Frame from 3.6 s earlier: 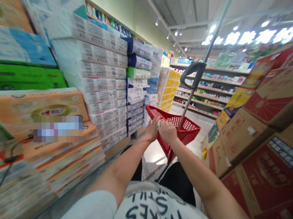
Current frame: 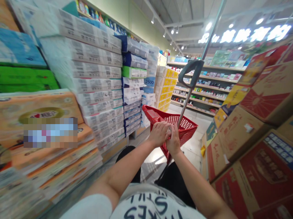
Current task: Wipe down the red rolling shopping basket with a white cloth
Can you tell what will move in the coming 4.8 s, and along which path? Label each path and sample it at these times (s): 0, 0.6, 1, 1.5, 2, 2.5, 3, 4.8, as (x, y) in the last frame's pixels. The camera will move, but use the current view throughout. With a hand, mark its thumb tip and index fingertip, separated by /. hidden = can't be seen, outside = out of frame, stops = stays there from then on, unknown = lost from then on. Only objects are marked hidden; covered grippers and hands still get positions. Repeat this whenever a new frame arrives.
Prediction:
red rolling shopping basket: (174, 129) (173, 127) (174, 126) (174, 128) (174, 128) (173, 128) (173, 129) (169, 124)
left hand: (170, 133)/(171, 126) (175, 131)/(175, 125) (168, 131)/(171, 128) (168, 125)/(165, 125) (165, 130)/(167, 125) (165, 128)/(166, 125) (168, 131)/(167, 128) (167, 136)/(168, 131)
right hand: (167, 134)/(171, 125) (170, 134)/(174, 125) (167, 134)/(170, 124) (166, 134)/(169, 124) (166, 134)/(169, 125) (165, 134)/(167, 126) (167, 135)/(169, 128) (164, 137)/(171, 131)

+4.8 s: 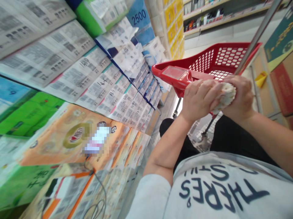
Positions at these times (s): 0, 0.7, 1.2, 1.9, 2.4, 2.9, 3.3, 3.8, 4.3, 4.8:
white cloth: (225, 96) (213, 92) (213, 95) (213, 100) (200, 97) (200, 94) (202, 95) (211, 92) (215, 92) (214, 101)
red rolling shopping basket: (217, 72) (222, 74) (219, 72) (214, 70) (232, 67) (234, 63) (235, 63) (235, 69) (236, 70) (233, 75)
left hand: (223, 95)/(220, 85) (218, 90)/(214, 79) unknown
right hand: (213, 97)/(224, 83) (222, 90)/(227, 79) unknown

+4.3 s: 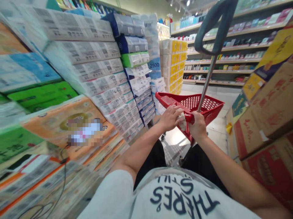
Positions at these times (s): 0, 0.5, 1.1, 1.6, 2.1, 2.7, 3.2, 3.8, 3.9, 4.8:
white cloth: (181, 120) (180, 125) (168, 115) (171, 119) (171, 118) (168, 113) (165, 112) (173, 120) stops
left hand: (182, 117)/(183, 111) (179, 114)/(181, 111) (172, 108)/(173, 105) (172, 109)/(175, 107) (170, 111)/(173, 106) (170, 105)/(173, 103) (169, 103)/(171, 102) (175, 107)/(177, 105) stops
right hand: (189, 121)/(189, 114) (188, 124)/(188, 116) (186, 126)/(184, 116) (186, 126)/(184, 117) (172, 123)/(174, 110) (176, 124)/(175, 113) (178, 124)/(175, 115) stops

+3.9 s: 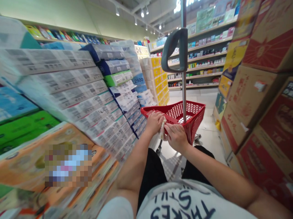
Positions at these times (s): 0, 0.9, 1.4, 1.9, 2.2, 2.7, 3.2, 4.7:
left hand: (162, 117)/(164, 115) (161, 119)/(164, 117) (158, 118)/(161, 116) stops

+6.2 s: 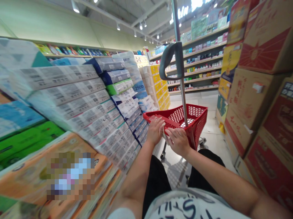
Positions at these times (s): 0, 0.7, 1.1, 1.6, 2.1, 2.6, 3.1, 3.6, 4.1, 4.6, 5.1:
white cloth: (164, 133) (161, 132) (163, 135) (155, 129) (165, 134) (157, 129) (165, 135) (161, 132) (156, 130) (167, 137) (156, 127)
left hand: (162, 126)/(164, 120) (158, 121)/(161, 118) (161, 126)/(163, 120) (152, 118)/(155, 115) (161, 123)/(163, 119) (154, 120)/(157, 117) (161, 122)/(163, 118) (157, 121)/(159, 117) (156, 118)/(158, 116) (164, 124)/(166, 119) (154, 118)/(156, 115)

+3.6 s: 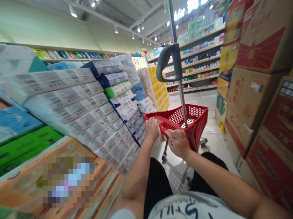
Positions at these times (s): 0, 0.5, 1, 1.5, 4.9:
white cloth: (160, 134) (155, 132) (167, 139) (156, 129) hidden
left hand: (156, 123)/(158, 119) (155, 120)/(157, 118) (164, 126)/(165, 121) (153, 120)/(155, 117) unknown

